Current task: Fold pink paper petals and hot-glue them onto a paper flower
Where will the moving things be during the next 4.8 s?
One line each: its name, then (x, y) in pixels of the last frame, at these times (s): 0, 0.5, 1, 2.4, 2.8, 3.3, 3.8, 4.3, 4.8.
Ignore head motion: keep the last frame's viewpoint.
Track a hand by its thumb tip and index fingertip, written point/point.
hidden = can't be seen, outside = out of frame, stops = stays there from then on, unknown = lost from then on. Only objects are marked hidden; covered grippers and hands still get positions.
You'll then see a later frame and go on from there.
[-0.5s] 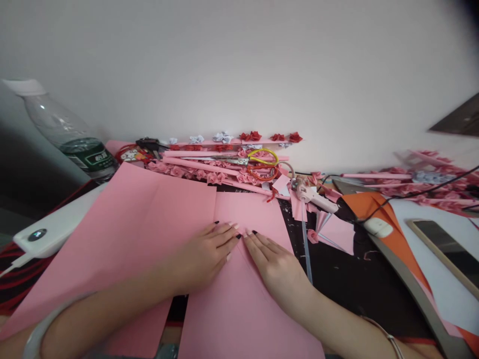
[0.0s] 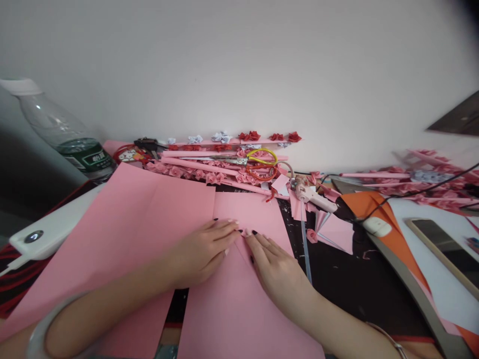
folded pink paper petal: (246, 249) (250, 253) (249, 253) (256, 252) (245, 245) (253, 249) (258, 256) (253, 229) (253, 207)
left hand: (226, 250)/(244, 234) (231, 254)/(246, 237) (230, 256)/(248, 237) (222, 249)/(227, 227) (228, 233)/(236, 221) (241, 237)/(241, 241) (241, 246)/(246, 250) (243, 235)/(227, 237) (255, 231)/(254, 241)
right hand: (261, 256)/(247, 238) (265, 261)/(255, 241) (259, 260)/(252, 241) (281, 256)/(280, 254) (255, 262)/(250, 240) (263, 254)/(261, 258) (261, 246)/(262, 247) (263, 220)/(259, 212) unknown

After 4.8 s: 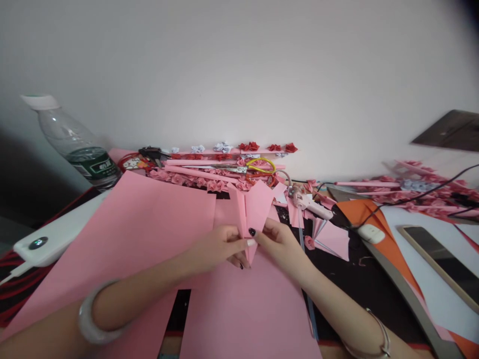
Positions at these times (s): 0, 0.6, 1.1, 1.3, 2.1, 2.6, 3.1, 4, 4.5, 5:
folded pink paper petal: (252, 214) (280, 198) (273, 199) (273, 200) (238, 222) (252, 225) (251, 229) (252, 229) (244, 220) (247, 221)
left hand: (255, 237)/(253, 247) (233, 220)/(248, 221) (234, 219)/(244, 220) (235, 220)/(244, 220) (229, 223)/(225, 198) (239, 239)/(255, 223) (246, 258)/(258, 235) (238, 263)/(243, 235) (239, 248)/(242, 240) (248, 234)/(253, 235)

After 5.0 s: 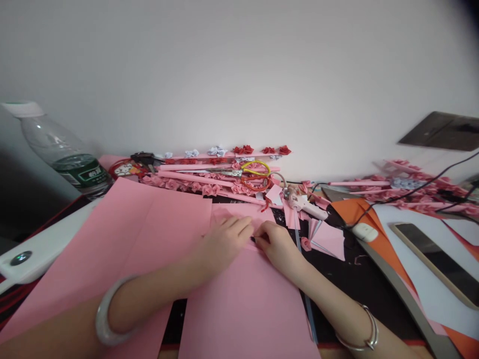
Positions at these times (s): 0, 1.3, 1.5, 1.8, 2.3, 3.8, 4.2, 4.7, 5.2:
folded pink paper petal: (243, 225) (254, 231) (254, 231) (254, 231) (255, 233) (243, 231) stops
left hand: (245, 238)/(250, 239) (246, 242)/(253, 243) (246, 242)/(252, 245) (246, 243)/(251, 245) (248, 244)/(250, 246) (241, 260)/(254, 248) (245, 271)/(257, 252) stops
right hand: (261, 238)/(256, 240) (282, 249)/(274, 257) (283, 250)/(274, 256) (280, 251)/(273, 255) (274, 253)/(263, 242) (271, 276)/(256, 258) (278, 277)/(263, 255) (269, 280)/(259, 265) (266, 282)/(258, 268)

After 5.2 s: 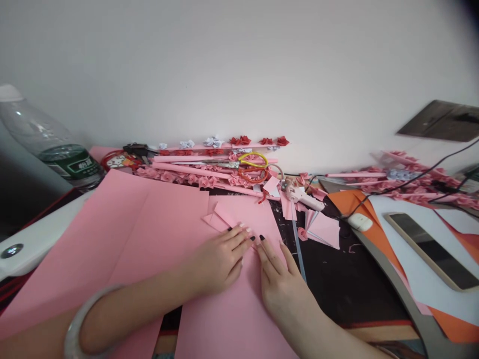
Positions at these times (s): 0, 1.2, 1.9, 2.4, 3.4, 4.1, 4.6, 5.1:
folded pink paper petal: (239, 223) (241, 224) (241, 223) (241, 232) (231, 222) (230, 232) (230, 235) (226, 241)
left hand: (242, 260)/(254, 243) (246, 254)/(254, 237) (241, 243)/(250, 237) (233, 239)/(244, 222) (220, 220)/(227, 200) (222, 221)/(224, 195) (223, 224)/(214, 221) (228, 233)/(224, 233)
right hand: (262, 271)/(255, 257) (255, 258)/(249, 243) (258, 260)/(248, 241) (258, 258)/(249, 239) (245, 232)/(246, 234) (240, 237)/(242, 237) (238, 236)/(240, 230) (235, 237)/(237, 240)

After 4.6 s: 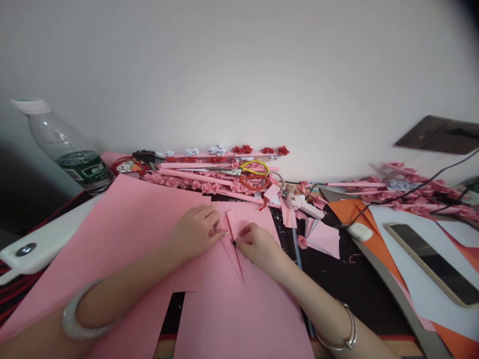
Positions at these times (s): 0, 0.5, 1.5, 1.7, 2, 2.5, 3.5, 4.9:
folded pink paper petal: (231, 241) (227, 247) (227, 246) (227, 246) (229, 252) (239, 216) (266, 221) (235, 195)
hot glue gun: (305, 206) (305, 206) (305, 206) (305, 206) (305, 206) (305, 206) (305, 206) (319, 191)
left hand: (225, 230)/(216, 226) (229, 239)/(225, 239) (229, 240)/(224, 232) (229, 240)/(223, 233) (232, 248)/(228, 237) (232, 230)/(234, 223) (233, 237)/(228, 253) (226, 225)/(217, 232)
right hand: (239, 243)/(241, 237) (236, 244)/(237, 246) (237, 234)/(245, 225) (237, 232)/(238, 231) (236, 238)/(238, 241) (251, 214)/(257, 219) (252, 219)/(259, 241) (313, 202)/(312, 194)

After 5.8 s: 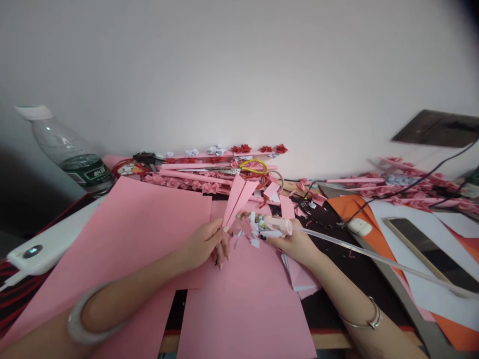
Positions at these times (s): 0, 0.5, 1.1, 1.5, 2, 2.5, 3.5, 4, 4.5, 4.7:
hot glue gun: (271, 224) (276, 221) (283, 213) (285, 209) (283, 213) (275, 224) (283, 214) (289, 210) (286, 214) (285, 216)
right hand: (265, 234)/(260, 231) (270, 230)/(263, 228) (275, 224)/(279, 234) (277, 222)/(281, 230) (275, 224)/(278, 234) (267, 233)/(265, 235) (272, 225)/(276, 231) (275, 218)/(278, 226) unknown

